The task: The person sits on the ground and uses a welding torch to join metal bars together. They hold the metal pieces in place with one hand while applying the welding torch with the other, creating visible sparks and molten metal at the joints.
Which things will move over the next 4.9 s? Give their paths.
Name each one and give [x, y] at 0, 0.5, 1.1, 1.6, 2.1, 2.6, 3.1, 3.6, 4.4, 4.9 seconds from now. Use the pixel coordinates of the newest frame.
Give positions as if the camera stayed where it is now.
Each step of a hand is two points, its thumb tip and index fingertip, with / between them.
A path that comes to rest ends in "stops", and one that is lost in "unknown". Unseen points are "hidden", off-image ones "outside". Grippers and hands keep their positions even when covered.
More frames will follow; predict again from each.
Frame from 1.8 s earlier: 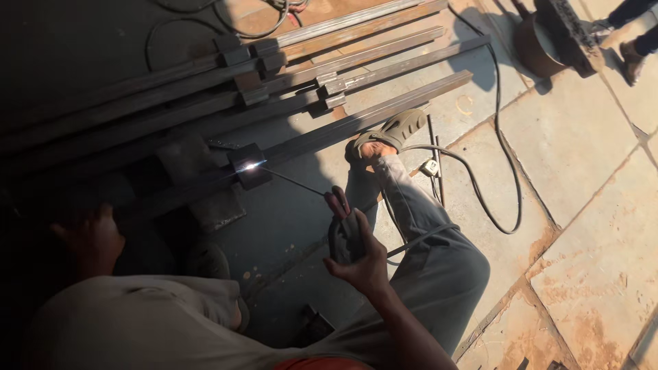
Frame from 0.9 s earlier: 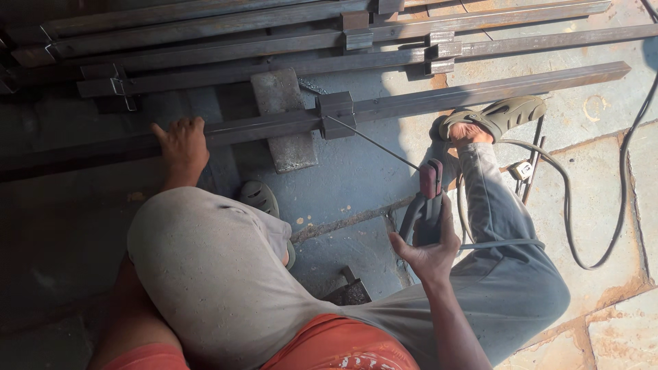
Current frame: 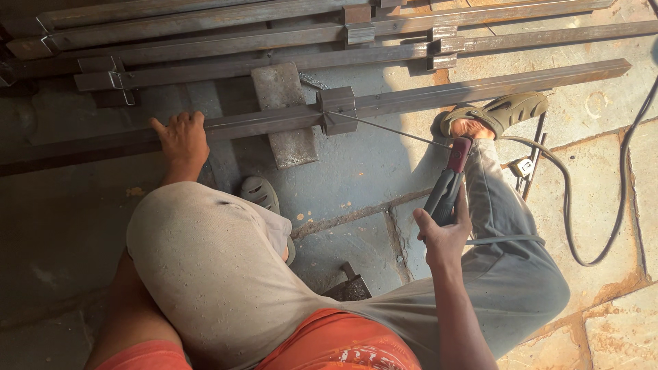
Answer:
welding electrode holder with rod: [447, 185] [451, 182] [448, 187] [433, 214] [424, 209] [422, 203] [421, 202] [422, 199] stops
left hand: [194, 133]/[197, 121] [194, 137]/[196, 122] [195, 137]/[195, 122] [193, 139]/[195, 119] [194, 138]/[194, 119] [195, 135]/[196, 115] [193, 137]/[195, 115] [195, 141]/[194, 117] [201, 147]/[196, 119] [195, 143]/[196, 121]
right hand: [416, 212]/[457, 183] [422, 207]/[456, 179] [417, 214]/[454, 184] [397, 238]/[446, 193] [391, 236]/[437, 191] [389, 231]/[432, 185] stops

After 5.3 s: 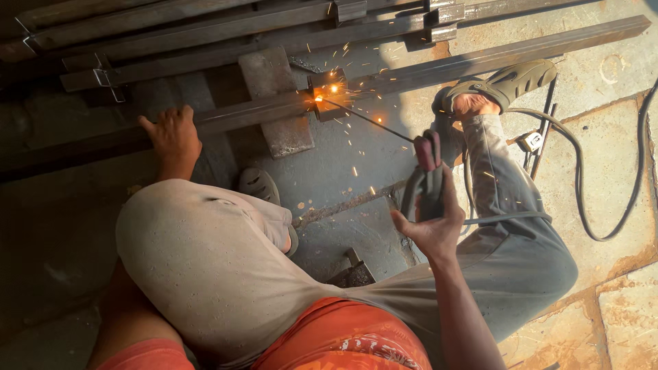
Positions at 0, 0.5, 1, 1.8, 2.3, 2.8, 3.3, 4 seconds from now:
welding electrode holder with rod: [429, 178] [428, 175] [428, 172] [428, 172] [428, 170] [427, 169] [443, 173] [437, 172]

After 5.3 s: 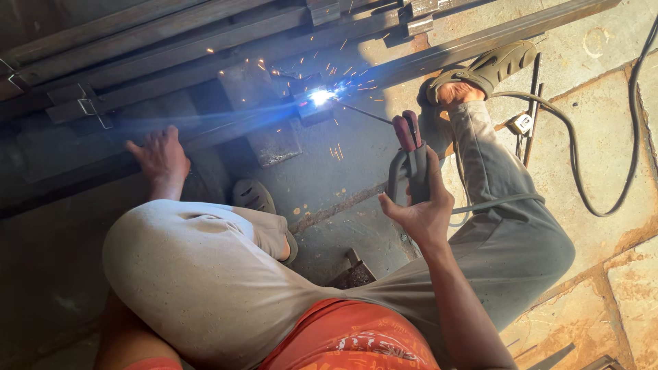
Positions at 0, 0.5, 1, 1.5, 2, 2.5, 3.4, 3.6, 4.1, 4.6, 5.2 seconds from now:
welding electrode holder with rod: [413, 160] [408, 160] [404, 166] [404, 165] [412, 168] [408, 166] [404, 167] [407, 168] [407, 169] [430, 176] [447, 179]
left hand: [179, 152]/[173, 129] [179, 154]/[172, 131] [183, 158]/[177, 135] [185, 159]/[178, 137] [189, 158]/[183, 139] [188, 159]/[182, 137] [187, 163]/[180, 139] [189, 166]/[180, 140] [184, 164]/[178, 142] [181, 163]/[175, 142] [175, 156]/[172, 133]
right hand: [382, 196]/[425, 145] [377, 198]/[423, 147] [379, 203]/[423, 150] [378, 203]/[422, 151] [385, 203]/[427, 152] [382, 202]/[425, 151] [377, 202]/[422, 152] [380, 204]/[425, 153] [381, 205]/[425, 154] [394, 213]/[445, 164] [401, 207]/[461, 163]

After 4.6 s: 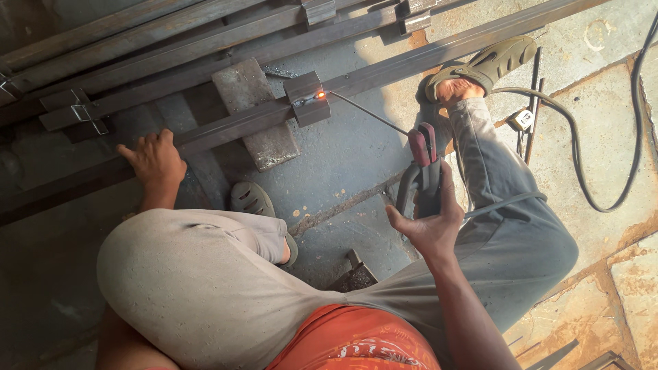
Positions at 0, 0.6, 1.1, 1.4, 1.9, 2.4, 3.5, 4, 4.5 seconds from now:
welding electrode holder with rod: [426, 172] [443, 174] [439, 177] [426, 163] [399, 172] [401, 174] [385, 158] [388, 149] [396, 143]
long square steel bar with bracket: [306, 99] [305, 95] [308, 93] [308, 84] [310, 92] stops
left hand: [174, 156]/[168, 134] [168, 149]/[166, 125] [177, 146]/[179, 138] [179, 153]/[184, 137] [180, 155]/[182, 137] [170, 146]/[176, 135] [176, 146]/[178, 130] [175, 146]/[179, 128] [179, 152]/[178, 134]
right hand: [389, 209]/[442, 159] [396, 202]/[457, 158] [388, 208]/[451, 161] [380, 205]/[442, 148] [363, 212]/[409, 155] [367, 212]/[412, 157] [355, 198]/[397, 144] [358, 190]/[401, 136] [363, 184]/[402, 134]

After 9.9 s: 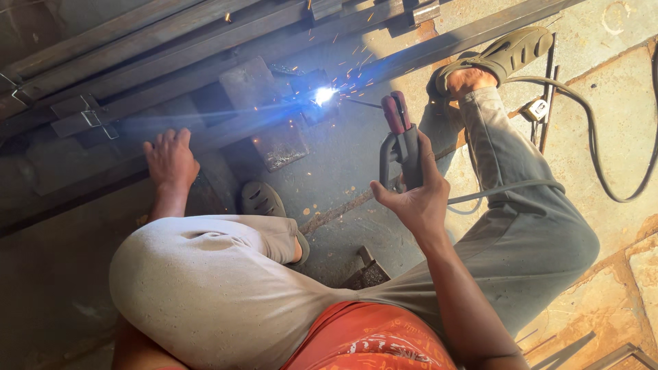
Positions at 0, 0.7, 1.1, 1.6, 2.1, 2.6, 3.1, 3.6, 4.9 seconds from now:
welding electrode holder with rod: [403, 142] [392, 149] [390, 150] [387, 150] [389, 148] [399, 151] [394, 149] [412, 158] [410, 158]
left hand: [184, 151]/[187, 136] [187, 153]/[187, 133] [184, 150]/[185, 132] [186, 151]/[187, 134] [185, 149]/[187, 135] [184, 145]/[186, 130] [185, 148]/[187, 132] [184, 148]/[186, 131] [190, 160]/[191, 150]
right hand: [375, 185]/[419, 129] [366, 190]/[412, 133] [364, 191]/[408, 134] [364, 192]/[407, 135] [364, 190]/[409, 132] [371, 189]/[418, 135] [368, 190]/[413, 136] [379, 194]/[429, 141] [376, 199]/[422, 142]

